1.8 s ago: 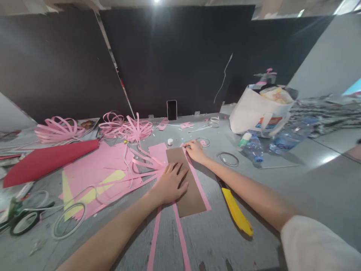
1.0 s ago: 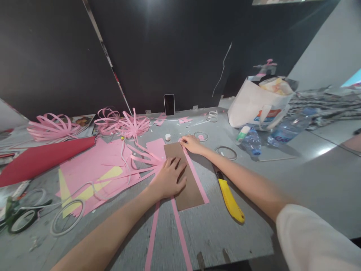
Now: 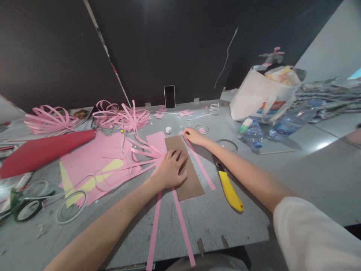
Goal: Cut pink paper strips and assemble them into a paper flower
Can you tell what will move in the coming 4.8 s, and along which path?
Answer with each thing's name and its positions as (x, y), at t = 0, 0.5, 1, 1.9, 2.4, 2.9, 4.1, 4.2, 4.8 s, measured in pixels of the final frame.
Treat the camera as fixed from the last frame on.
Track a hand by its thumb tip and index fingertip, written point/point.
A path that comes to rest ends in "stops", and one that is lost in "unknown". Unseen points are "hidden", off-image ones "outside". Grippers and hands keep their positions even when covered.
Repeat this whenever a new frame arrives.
single pink paper strip: (199, 162) (199, 162) (195, 167) (199, 164) (202, 160) (200, 162) (192, 156) stops
fan-shaped pink strip flower: (161, 158) (161, 158) (161, 158) (161, 158) (161, 158) (160, 164) (166, 138) (166, 139) (167, 143)
left hand: (186, 170)/(189, 157) (181, 161)/(185, 157) (169, 146)/(172, 150) (165, 145)/(168, 150) (162, 143)/(163, 139) (164, 158)/(164, 153) (169, 130)/(170, 135) (169, 129)/(169, 135) (169, 134)/(170, 140)
right hand: (183, 134)/(186, 137) (179, 132)/(181, 135) (170, 150)/(177, 151) (169, 149)/(175, 154) (173, 147)/(178, 150) (171, 150)/(175, 153) (176, 134)/(183, 139) (176, 135)/(183, 141) (174, 142)/(183, 146)

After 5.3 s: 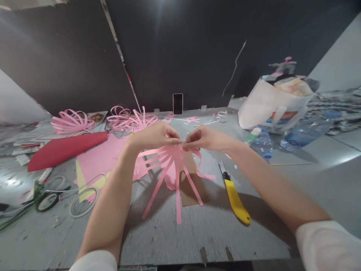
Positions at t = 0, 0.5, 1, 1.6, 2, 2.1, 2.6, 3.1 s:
single pink paper strip: (199, 162) (200, 162) (195, 158) (191, 152) (186, 149) stops
fan-shaped pink strip flower: (175, 150) (177, 152) (168, 150) (158, 143) (154, 140) (153, 139) (154, 141) (156, 142)
left hand: (181, 142)/(179, 147) (179, 146)/(178, 150) (172, 143)/(167, 148) (162, 137)/(154, 142) (155, 134)/(153, 139) (154, 133)/(154, 138) (156, 135)/(155, 139) (157, 138)/(158, 140)
right hand: (181, 149)/(191, 153) (182, 148)/(187, 152) (182, 150)/(187, 154) (185, 153)/(188, 154) (188, 152)/(190, 153) (188, 153)/(188, 152) (185, 149)/(187, 151) (185, 148)/(187, 150)

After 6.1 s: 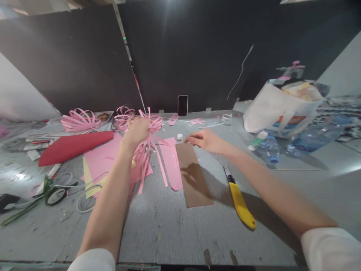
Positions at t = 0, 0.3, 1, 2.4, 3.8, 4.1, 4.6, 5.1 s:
brown cardboard rectangle: (193, 173) (193, 173) (201, 180) (201, 190) (202, 196) stops
narrow rectangular pink sheet: (172, 163) (175, 161) (179, 159) (191, 156) stops

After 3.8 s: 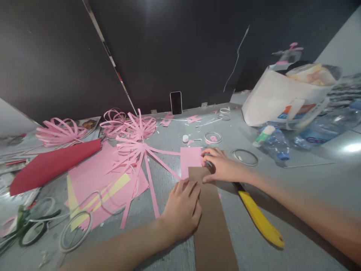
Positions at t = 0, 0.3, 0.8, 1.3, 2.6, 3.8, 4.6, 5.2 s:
brown cardboard rectangle: (209, 212) (210, 213) (210, 215) (210, 215) (218, 176) (209, 173) (208, 174) (200, 165)
narrow rectangular pink sheet: (191, 162) (191, 162) (191, 162) (191, 162) (191, 162) (230, 189) (228, 188) (224, 187)
left hand: (197, 202)/(203, 190) (196, 201)/(202, 190) (195, 196)/(201, 189) (195, 196)/(201, 189) (178, 183)/(179, 168) (194, 205)/(208, 189) (194, 206)/(210, 193) (181, 187)/(192, 175)
right hand: (201, 181)/(205, 168) (202, 163)/(198, 153) (202, 160)/(199, 150) (201, 162)/(198, 153) (219, 138)/(217, 141) (216, 139)/(213, 141) (213, 143)/(215, 150) (212, 144)/(217, 151)

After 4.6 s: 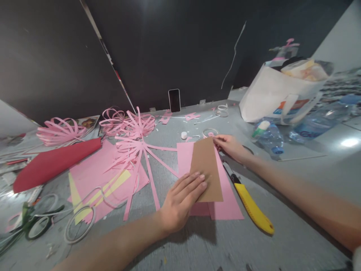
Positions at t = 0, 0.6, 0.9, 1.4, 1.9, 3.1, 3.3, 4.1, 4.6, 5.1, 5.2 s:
brown cardboard rectangle: (205, 168) (198, 159) (187, 145) (210, 181) (208, 194) (205, 189) (203, 190) (203, 186) (200, 186) stops
narrow rectangular pink sheet: (225, 181) (221, 180) (219, 178) (183, 176) (208, 163) (211, 171) (210, 171) (211, 187) stops
left hand: (192, 198)/(206, 185) (179, 180)/(189, 167) (170, 171)/(177, 156) (224, 245)/(232, 229) (229, 252)/(234, 244) (219, 250)/(230, 231) (220, 250)/(229, 227) (232, 254)/(233, 221) (233, 245)/(235, 218) (224, 228)/(226, 222) (224, 227)/(224, 222)
right hand: (211, 138)/(213, 146) (210, 140)/(214, 146) (213, 144)/(216, 147) (210, 146)/(211, 149) (206, 153)/(211, 158) (202, 149)/(206, 155) (202, 149)/(203, 150) (236, 209)/(225, 193) (234, 210)/(221, 197) (231, 210)/(215, 197) (229, 209)/(215, 197)

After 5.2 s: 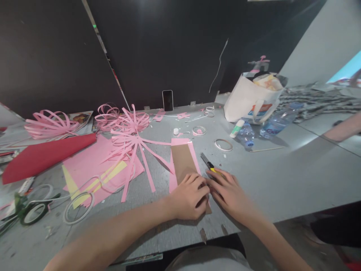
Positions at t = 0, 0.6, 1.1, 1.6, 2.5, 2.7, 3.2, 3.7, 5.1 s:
left hand: (207, 200)/(208, 198) (195, 183)/(195, 172) (214, 212)/(204, 182) (209, 211)/(205, 187) (208, 208)/(205, 188) (208, 207)/(205, 187) (208, 207)/(206, 187) (194, 185)/(196, 183) (202, 192)/(201, 178)

